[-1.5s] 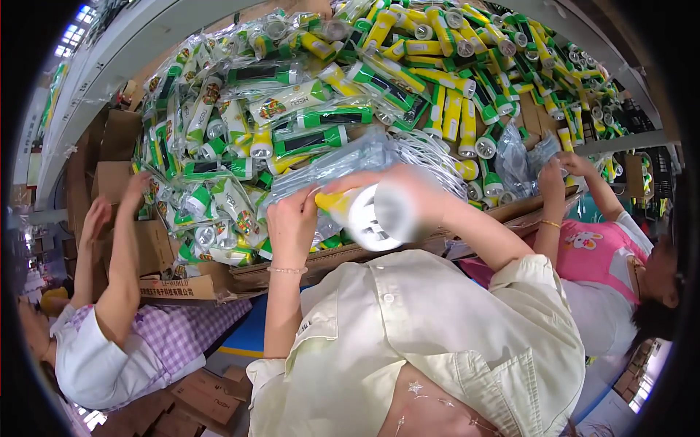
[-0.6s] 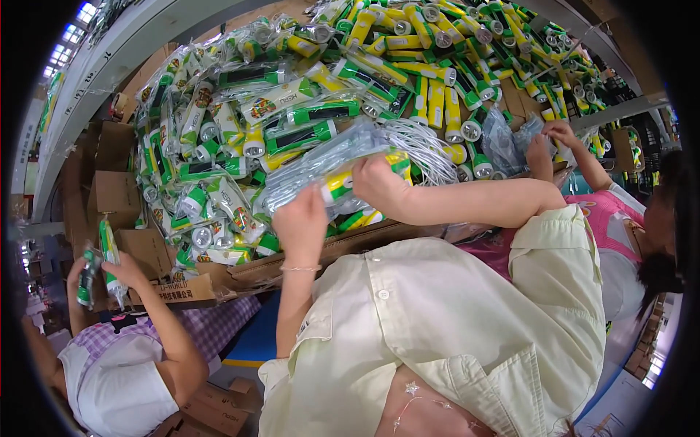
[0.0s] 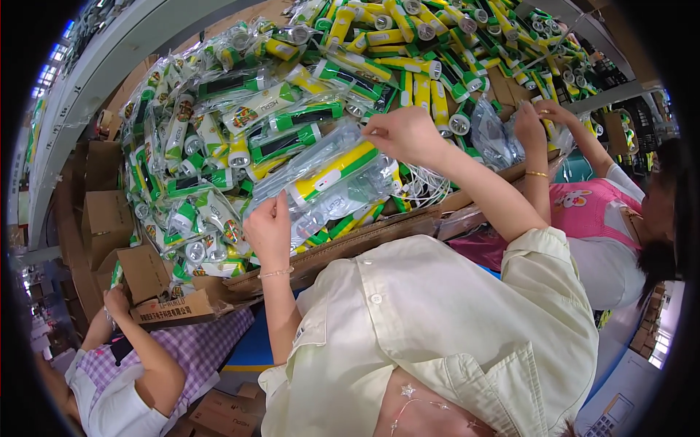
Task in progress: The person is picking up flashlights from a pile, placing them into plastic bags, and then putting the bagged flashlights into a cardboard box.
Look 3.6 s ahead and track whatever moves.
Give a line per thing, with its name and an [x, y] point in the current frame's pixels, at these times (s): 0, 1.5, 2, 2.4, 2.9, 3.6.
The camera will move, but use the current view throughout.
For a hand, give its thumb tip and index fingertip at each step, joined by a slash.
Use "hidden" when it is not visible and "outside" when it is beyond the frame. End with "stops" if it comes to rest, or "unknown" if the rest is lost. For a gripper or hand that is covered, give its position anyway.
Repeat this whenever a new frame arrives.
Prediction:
yellow-green flashlight: [334, 173] [322, 175] [322, 180] [319, 183] [314, 186] [266, 185]
clear printed plastic bag: [331, 175] [319, 172] [319, 175] [314, 179] [310, 185] [262, 185]
white cord: hidden [305, 156] [307, 157] [300, 165] [290, 174] hidden
left hand: [280, 192]/[278, 209] [286, 193]/[285, 188] [286, 202]/[286, 194] [284, 205]/[286, 199] [280, 207]/[281, 200] [205, 223]/[204, 225]
right hand: [371, 145]/[373, 135] [349, 154]/[347, 152] [358, 186]/[361, 182] [337, 169]/[334, 163] [308, 172]/[310, 164] [319, 141]/[320, 135]

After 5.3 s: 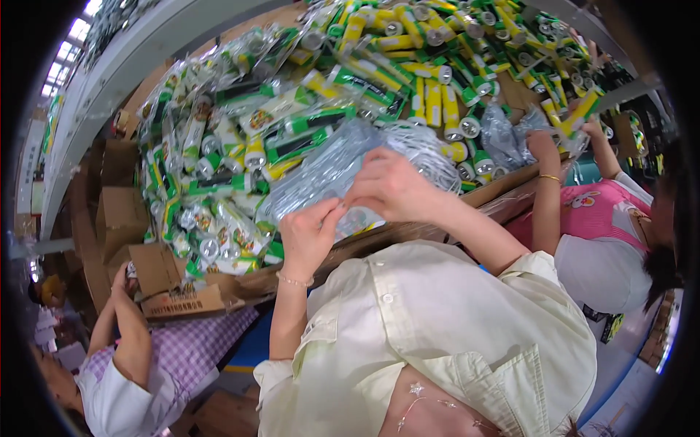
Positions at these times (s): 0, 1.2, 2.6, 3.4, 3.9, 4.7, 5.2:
yellow-green flashlight: hidden hidden [320, 188] [334, 177] [319, 191] [329, 186] [333, 181]
clear printed plastic bag: [348, 216] [327, 198] [323, 189] [331, 180] [321, 192] [326, 189] [327, 183]
white cord: hidden hidden hidden [416, 135] [178, 228] [304, 195] hidden
left hand: [340, 210]/[334, 203] [281, 212]/[273, 214] [291, 202]/[297, 201] [292, 200]/[299, 205] [294, 203]/[302, 211] [301, 205]/[302, 198] [297, 201]/[299, 200]
right hand: [354, 206]/[353, 202] [399, 121]/[401, 117] [352, 175]/[335, 161] [437, 138]/[440, 134] [301, 175]/[286, 164] [335, 176]/[327, 176] [352, 164]/[339, 167]

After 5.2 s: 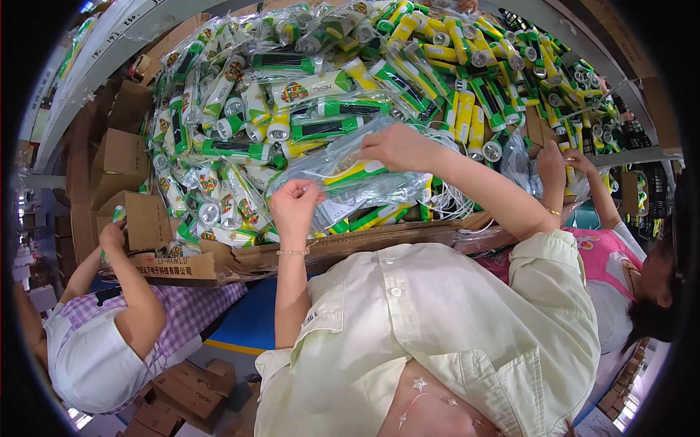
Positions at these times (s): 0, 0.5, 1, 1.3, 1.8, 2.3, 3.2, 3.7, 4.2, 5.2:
yellow-green flashlight: [355, 172] [355, 172] [368, 167] [292, 168] [136, 151] hidden hidden hidden hidden hidden
clear printed plastic bag: [350, 172] [350, 171] [362, 169] [287, 170] [133, 153] hidden hidden hidden hidden hidden
yellow-green flashlight: [451, 111] [451, 111] [451, 111] [451, 111] [451, 111] [451, 111] [451, 111] [451, 111] [448, 117] [359, 190]
clear printed plastic bag: hidden hidden hidden hidden hidden [346, 190] [349, 199] [346, 188] [350, 193] [329, 201]
left hand: [315, 183]/[316, 183] [319, 188]/[320, 181] [315, 183]/[317, 183] [234, 174]/[235, 178] [128, 155]/[121, 159] [350, 190]/[342, 172] [318, 207]/[313, 202] [281, 199]/[273, 195] [303, 188]/[299, 193] [309, 183]/[312, 178]
right hand: [378, 159]/[365, 159] [372, 161]/[371, 159] [321, 184]/[322, 174] [359, 141]/[359, 133] [355, 180]/[352, 165] [357, 182]/[357, 176] [394, 200]/[390, 195] [405, 174]/[411, 168] [442, 121]/[452, 121] [367, 198]/[346, 169]

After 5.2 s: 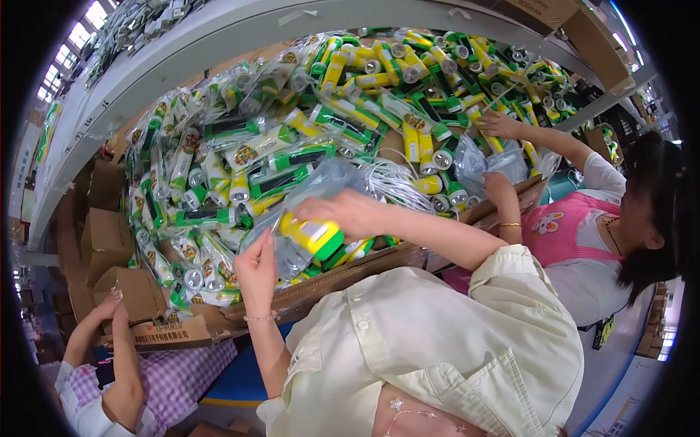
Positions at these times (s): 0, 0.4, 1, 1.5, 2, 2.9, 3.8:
yellow-green flashlight: [313, 235] [296, 229] [302, 221] [303, 220] [294, 224] [305, 204] [118, 210]
clear printed plastic bag: [293, 249] [298, 237] [299, 226] [301, 224] [292, 225] [303, 209] [115, 213]
white cord: hidden hidden [393, 154] [379, 82] [283, 218] hidden hidden
left hand: [271, 237]/[274, 232] [266, 233]/[273, 232] [267, 239]/[274, 248] [268, 237]/[273, 243] [270, 237]/[270, 233] [264, 251]/[268, 251] [105, 221]/[102, 221]
right hand: [325, 239]/[298, 218] [320, 223]/[301, 211] [397, 149]/[401, 149] [403, 109]/[399, 107] [310, 208]/[306, 205] [263, 251]/[259, 241] [320, 228]/[312, 219]

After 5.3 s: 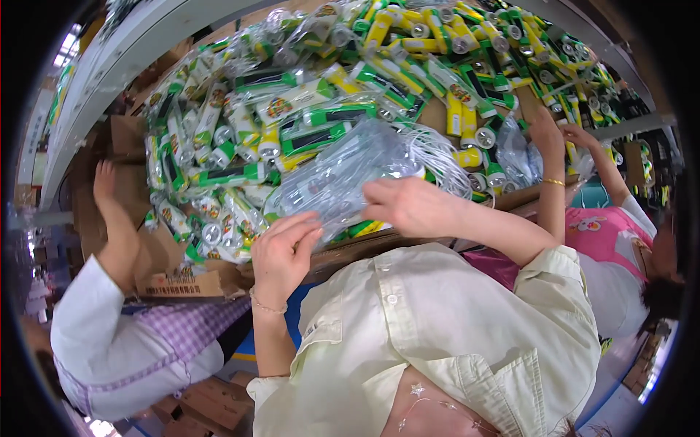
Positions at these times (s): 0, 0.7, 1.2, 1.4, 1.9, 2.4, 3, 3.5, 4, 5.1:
yellow-green flashlight: hidden hidden [407, 120] [414, 122] [421, 95] [321, 152] [343, 207] [339, 200] [345, 188] [340, 185]
clear printed plastic bag: [341, 216] [328, 234] [340, 216] [345, 217] [355, 224] [325, 254] [325, 223] [342, 201] [342, 189] [337, 187]
white cord: hidden hidden hidden hidden hidden hidden hidden hidden [426, 140] [330, 169]
left hand: [321, 227]/[317, 222] [275, 229]/[271, 236] [285, 216]/[283, 225] [293, 212]/[292, 222] [307, 235]/[304, 233] [254, 255]/[256, 263] [310, 193]/[311, 203] [308, 199]/[306, 205] [303, 203]/[304, 210] [309, 201]/[305, 197]
right hand: [387, 217]/[373, 211] [425, 124]/[421, 120] [421, 123]/[412, 105] [429, 132]/[417, 116] [433, 131]/[426, 102] [328, 170]/[328, 145] [353, 204]/[335, 180] [372, 189]/[353, 170] [444, 140]/[447, 136] [367, 167]/[366, 163]

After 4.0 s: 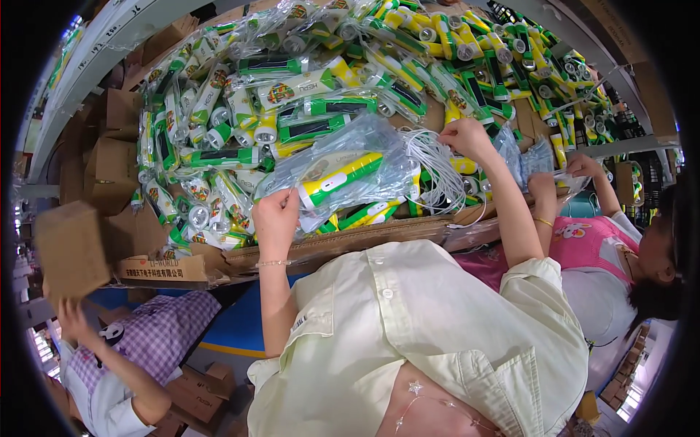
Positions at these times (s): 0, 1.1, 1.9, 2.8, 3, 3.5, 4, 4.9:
yellow-green flashlight: [340, 179] [335, 176] [297, 176] hidden hidden hidden hidden hidden
clear printed plastic bag: [337, 180] [332, 178] [290, 179] hidden hidden hidden hidden hidden
white cord: [424, 140] [326, 159] hidden hidden hidden hidden hidden hidden
clear printed plastic bag: hidden hidden hidden [324, 200] [333, 195] [350, 179] [363, 196] [342, 191]
left hand: [297, 190]/[297, 198] [303, 188]/[299, 185] [234, 189]/[235, 191] [283, 172]/[281, 163] [317, 204]/[310, 189] [328, 230]/[312, 186] [357, 204]/[349, 193] [323, 208]/[313, 209]
right hand: [442, 141]/[445, 138] [364, 160]/[364, 156] [331, 147]/[329, 142] [334, 191]/[329, 180] [330, 188]/[323, 180] [373, 172]/[374, 170] [366, 193]/[365, 189] [377, 199]/[368, 198]

